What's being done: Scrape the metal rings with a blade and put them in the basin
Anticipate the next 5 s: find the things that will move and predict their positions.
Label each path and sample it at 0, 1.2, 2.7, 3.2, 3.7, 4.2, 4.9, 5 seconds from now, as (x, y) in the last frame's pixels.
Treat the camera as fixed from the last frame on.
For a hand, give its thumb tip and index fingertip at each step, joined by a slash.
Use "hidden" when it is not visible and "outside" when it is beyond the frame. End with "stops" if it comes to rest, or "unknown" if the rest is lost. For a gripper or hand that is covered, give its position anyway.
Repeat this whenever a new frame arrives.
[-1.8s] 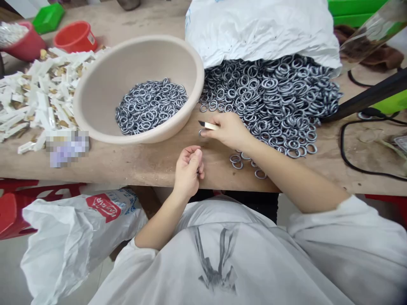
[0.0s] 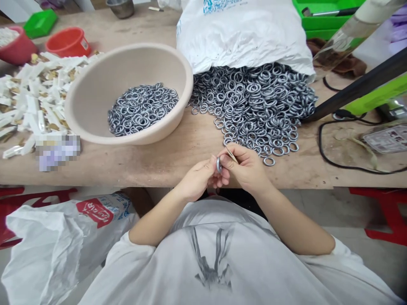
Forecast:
small blade with white handle: (231, 155) hidden (228, 159) (222, 170) (229, 147) (229, 144) (218, 164) (218, 165)
second handful of metal rings: (219, 164) (219, 167) (218, 167) (218, 164) (224, 179) (195, 172) (208, 177) (210, 176)
left hand: (220, 154)/(226, 177) (219, 155)/(213, 174) (222, 157)/(217, 173) (219, 158)/(213, 170) (223, 167)/(218, 180) (203, 155)/(206, 165) (216, 153)/(211, 172) (216, 154)/(212, 172)
right hand: (221, 155)/(220, 161) (233, 144)/(239, 159) (219, 157)/(218, 161) (220, 173)/(231, 181) (224, 151)/(232, 161) (214, 145)/(216, 154) (216, 164)/(223, 171) (215, 168)/(226, 176)

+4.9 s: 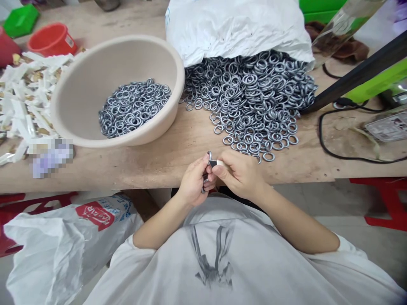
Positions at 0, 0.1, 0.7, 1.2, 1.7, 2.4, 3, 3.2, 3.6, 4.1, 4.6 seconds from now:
small blade with white handle: (215, 163) (214, 163) (217, 129) (215, 128) (220, 128) (225, 141) (227, 145) (222, 148) (211, 163) (216, 137) (215, 138)
second handful of metal rings: (205, 176) (207, 176) (194, 174) (196, 169) (194, 172) (205, 167) (215, 163) (211, 170) (205, 170) (197, 168) (199, 167)
metal ring: (209, 156) (211, 157) (197, 161) hidden hidden hidden hidden hidden hidden hidden hidden
metal ring: hidden hidden hidden hidden (224, 152) (212, 152) (215, 160) (215, 164) (208, 155) (199, 161) hidden
metal ring: hidden hidden hidden hidden hidden (212, 134) (212, 134) (212, 134) (212, 134) (208, 142) (204, 150)
left hand: (212, 152)/(208, 171) (212, 152)/(209, 171) (202, 159)/(202, 160) (199, 154)/(202, 160) (193, 154)/(198, 156) (212, 150)/(213, 159) (220, 158)/(214, 165) (219, 157)/(213, 167) (212, 160)/(205, 165) (205, 158)/(202, 165) (200, 149)/(203, 159)
right hand: (212, 163)/(220, 170) (211, 167)/(224, 175) (217, 133)/(220, 129) (215, 133)/(217, 127) (221, 132)/(222, 125) (212, 144)/(213, 139) (211, 155)/(214, 154) (211, 153)/(214, 154) (207, 166)/(219, 174) (210, 141)/(213, 138) (202, 142)/(207, 155)

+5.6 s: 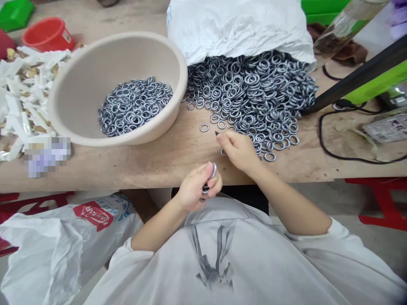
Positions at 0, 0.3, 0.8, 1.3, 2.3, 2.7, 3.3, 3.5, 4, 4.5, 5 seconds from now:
small blade with white handle: (218, 134) (205, 129) (216, 146) (214, 161) (223, 144) (229, 150) (223, 132) (218, 123) (220, 128) (231, 145) (218, 159)
second handful of metal rings: (209, 180) (191, 175) (206, 167) (207, 171) (208, 171) (212, 172) (210, 179) (199, 172) (195, 169) (214, 172) (209, 174)
metal ring: (204, 128) (205, 137) (206, 152) (211, 154) hidden hidden hidden hidden hidden hidden hidden
metal ring: hidden hidden hidden hidden (211, 154) (213, 156) (214, 167) hidden hidden hidden hidden
metal ring: hidden hidden hidden hidden hidden hidden hidden hidden (214, 134) (218, 151) (214, 153)
left hand: (210, 157)/(206, 180) (199, 157)/(203, 156) (208, 148)/(207, 161) (214, 150)/(208, 165) (211, 151)/(212, 161) (216, 150)/(213, 168) (215, 158)/(208, 177) (205, 159)/(207, 164) (199, 146)/(201, 159) (216, 150)/(218, 163) (218, 153)/(212, 167)
right hand: (213, 139)/(224, 153) (205, 133)/(207, 128) (208, 145)/(212, 157) (209, 162)/(225, 171) (211, 146)/(215, 158) (215, 153)/(229, 161) (218, 136)/(225, 150) (215, 128)/(222, 124) (210, 134)/(214, 141) (220, 146)/(220, 158) (219, 160)/(229, 171)

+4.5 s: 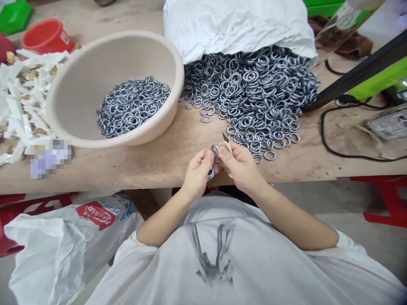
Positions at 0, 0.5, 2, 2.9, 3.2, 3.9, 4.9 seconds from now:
small blade with white handle: (228, 144) (215, 159) (216, 169) (235, 140) (253, 133) (249, 152) (242, 164)
second handful of metal rings: (211, 172) (207, 174) (207, 177) (192, 170) hidden hidden hidden
third handful of metal rings: hidden hidden hidden hidden hidden (231, 152) (228, 173)
left hand: (213, 149)/(216, 162) (215, 153)/(210, 167) (215, 162)/(211, 166) (200, 153)/(193, 162) (127, 72)/(120, 74) (225, 154)/(224, 156) (228, 161)/(226, 177)
right hand: (216, 146)/(217, 157) (216, 159)/(227, 171) (214, 170)/(221, 173) (237, 139)/(238, 152) (243, 134)/(248, 144) (236, 154)/(236, 150) (228, 171)/(226, 167)

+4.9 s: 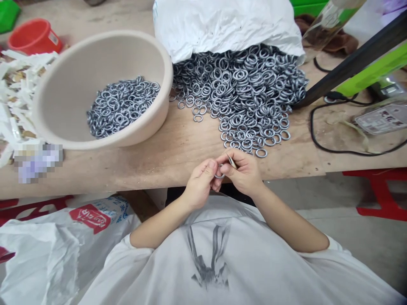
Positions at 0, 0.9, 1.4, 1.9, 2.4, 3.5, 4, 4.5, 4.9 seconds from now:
small blade with white handle: (232, 162) (213, 169) (242, 148) (225, 147) (255, 124) (219, 146) (226, 145) (208, 159) (223, 142)
third handful of metal rings: (219, 172) (208, 162) (207, 165) (204, 164) hidden hidden (211, 161) (204, 163) (199, 168)
left hand: (217, 159)/(218, 176) (206, 147)/(206, 168) (208, 156)/(208, 173) (209, 153)/(211, 155) (241, 146)/(232, 128) (205, 138)/(204, 148) (214, 149)/(207, 168) (205, 144)/(203, 166) (204, 156)/(206, 170)
right hand: (218, 169)/(217, 166) (210, 172)/(219, 175) (230, 151)/(237, 153) (226, 151)/(224, 146) (247, 127)/(255, 116) (209, 145)/(213, 150) (211, 146)/(214, 155) (205, 162)/(213, 170) (212, 145)/(219, 143)

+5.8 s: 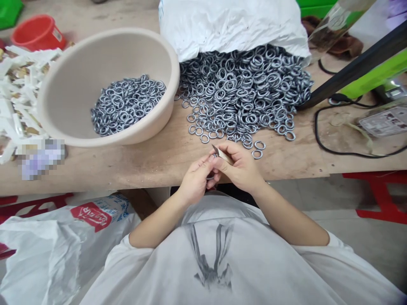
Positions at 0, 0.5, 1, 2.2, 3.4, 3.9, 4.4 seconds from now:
small blade with white handle: (221, 154) (217, 163) (209, 140) (214, 152) (210, 164) (266, 140) (248, 146)
metal ring: (257, 154) (257, 154) (257, 154) (257, 154) (257, 154) (255, 154) (234, 153)
left hand: (219, 155)/(214, 170) (217, 157)/(207, 170) (211, 173)/(216, 180) (211, 149)/(207, 164) (208, 148)/(205, 167) (215, 158)/(213, 170) (217, 150)/(220, 161)
right hand: (212, 156)/(213, 154) (214, 168)/(227, 177) (205, 145)/(209, 137) (203, 161)/(205, 152) (204, 167)/(224, 174) (249, 142)/(256, 141) (233, 147)/(236, 150)

